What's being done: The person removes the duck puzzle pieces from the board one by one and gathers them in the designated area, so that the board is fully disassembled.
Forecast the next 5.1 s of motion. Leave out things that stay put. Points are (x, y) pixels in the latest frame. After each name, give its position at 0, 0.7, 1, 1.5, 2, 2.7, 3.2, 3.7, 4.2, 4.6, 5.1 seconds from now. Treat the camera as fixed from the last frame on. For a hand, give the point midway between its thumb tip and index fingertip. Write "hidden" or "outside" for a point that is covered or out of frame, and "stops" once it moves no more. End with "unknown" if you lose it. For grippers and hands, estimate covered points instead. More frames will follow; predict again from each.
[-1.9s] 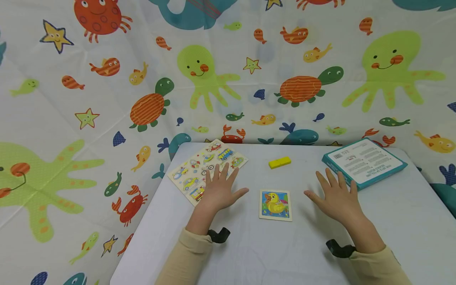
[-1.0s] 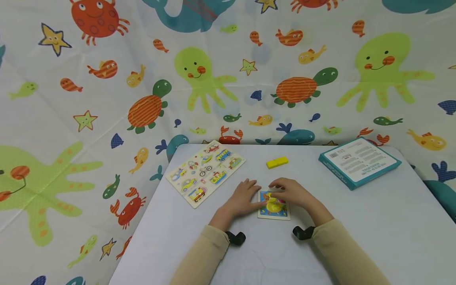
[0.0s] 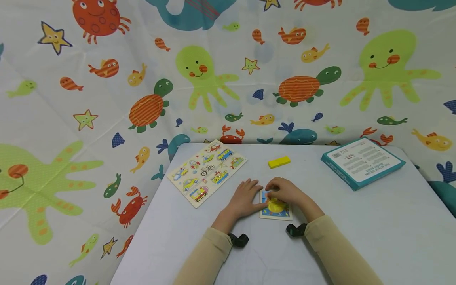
blue puzzle piece with orange beak: (266, 195) (267, 194) (280, 189) (301, 191) stops
right hand: (263, 193) (266, 192) (277, 187) (300, 187) (302, 189) (297, 187) (279, 189) (268, 194) stops

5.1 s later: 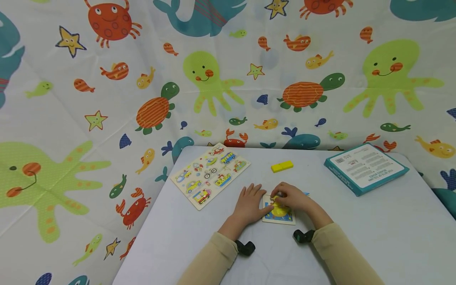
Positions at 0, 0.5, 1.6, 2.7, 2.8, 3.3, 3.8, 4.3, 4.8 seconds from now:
yellow duck head puzzle piece: (276, 199) (277, 199) (311, 192) (318, 195) stops
right hand: (270, 199) (272, 196) (308, 187) (313, 192) (313, 192) (308, 188) (292, 190) (282, 198) (280, 202)

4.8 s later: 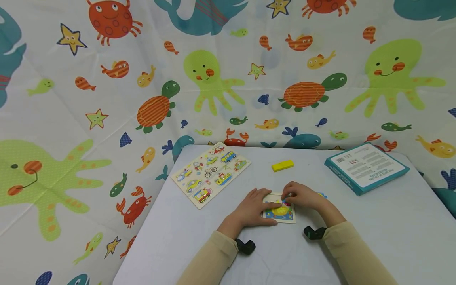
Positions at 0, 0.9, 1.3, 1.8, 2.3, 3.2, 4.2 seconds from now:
blue and green corner puzzle piece: (287, 199) (286, 200) (287, 197) (308, 190) (329, 195) (332, 198) hidden
right hand: (281, 201) (281, 198) (284, 193) (306, 186) (327, 189) (329, 195) (291, 191)

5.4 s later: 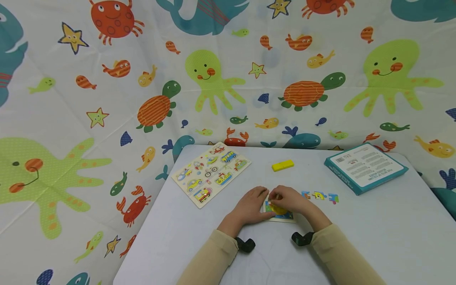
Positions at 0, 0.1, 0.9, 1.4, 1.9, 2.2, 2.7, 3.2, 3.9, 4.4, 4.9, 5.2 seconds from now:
blue and yellow duck chest puzzle piece: (269, 206) (269, 206) (269, 206) (270, 205) (270, 205) (271, 204) (285, 199) (302, 200) (309, 205) stops
right hand: (267, 202) (267, 203) (268, 203) (268, 203) (268, 202) (269, 200) (282, 195) (300, 196) (306, 203) (306, 203) (299, 199) (286, 198)

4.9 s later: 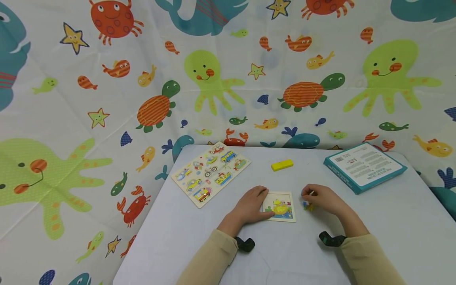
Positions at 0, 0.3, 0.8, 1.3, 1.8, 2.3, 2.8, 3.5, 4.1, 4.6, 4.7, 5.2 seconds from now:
yellow duck body puzzle piece: (279, 207) (279, 207) (279, 206) (278, 204) (279, 204) (279, 204) (282, 201) (310, 199) (322, 206) stops
right hand: (299, 198) (285, 198) (273, 201) (273, 204) (273, 205) (275, 201) (280, 196) (309, 194) (320, 201) stops

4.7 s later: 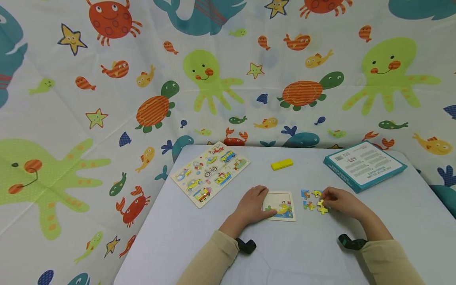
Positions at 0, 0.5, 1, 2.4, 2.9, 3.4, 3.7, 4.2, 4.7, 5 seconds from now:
pink and yellow duck tail puzzle piece: (287, 205) (287, 205) (287, 205) (286, 204) (287, 203) (286, 203) (286, 204) (287, 203) (307, 198) (323, 200)
right hand: (319, 202) (317, 200) (301, 196) (281, 206) (280, 205) (281, 202) (281, 202) (282, 200) (303, 194) (318, 196)

